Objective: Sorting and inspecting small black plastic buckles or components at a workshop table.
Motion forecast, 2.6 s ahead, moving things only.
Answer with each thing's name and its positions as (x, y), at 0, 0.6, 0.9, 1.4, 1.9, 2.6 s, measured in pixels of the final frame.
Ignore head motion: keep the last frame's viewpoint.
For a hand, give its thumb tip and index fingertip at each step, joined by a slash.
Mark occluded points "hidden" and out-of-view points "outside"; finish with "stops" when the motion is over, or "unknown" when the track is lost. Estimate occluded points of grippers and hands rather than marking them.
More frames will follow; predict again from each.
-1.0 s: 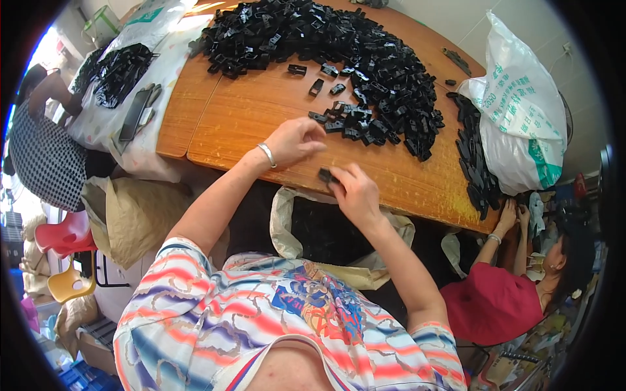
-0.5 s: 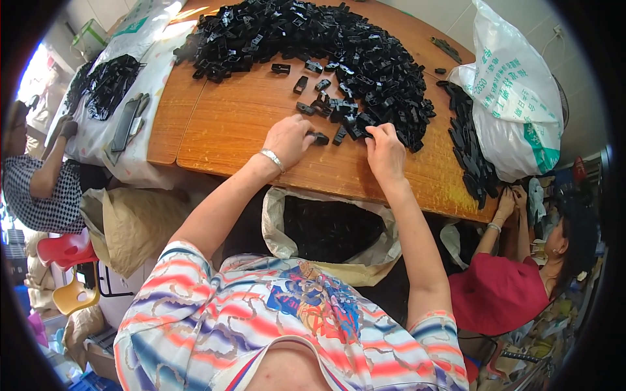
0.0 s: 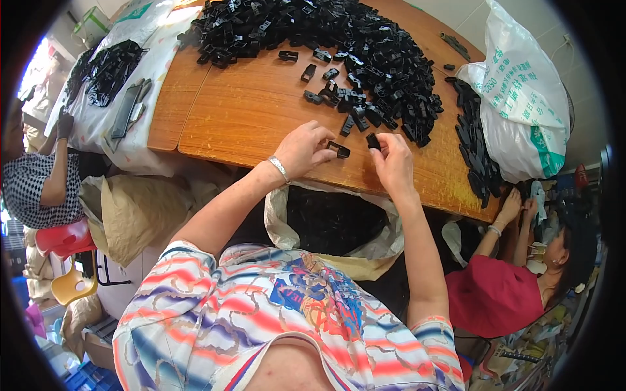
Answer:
black plastic buckle frame: (338, 150) (330, 148) (331, 170) hidden hidden hidden
black plastic buckle insert: (373, 142) (334, 150) (334, 172) hidden hidden hidden
black plastic buckle frame: (347, 125) (347, 125) (347, 125) (350, 126) (346, 150) (340, 149)
black plastic buckle insert: hidden hidden hidden (390, 128) (363, 147) (343, 151)
left hand: (332, 152)/(330, 139) (325, 152)/(327, 140) (331, 152)/(330, 141) (347, 134)/(337, 131) (335, 152)/(337, 138) (335, 150)/(337, 138)
right hand: (371, 151)/(376, 138) (342, 157)/(338, 141) (343, 182)/(339, 166) (386, 134)/(390, 124) (366, 153)/(368, 141) (354, 160)/(350, 147)

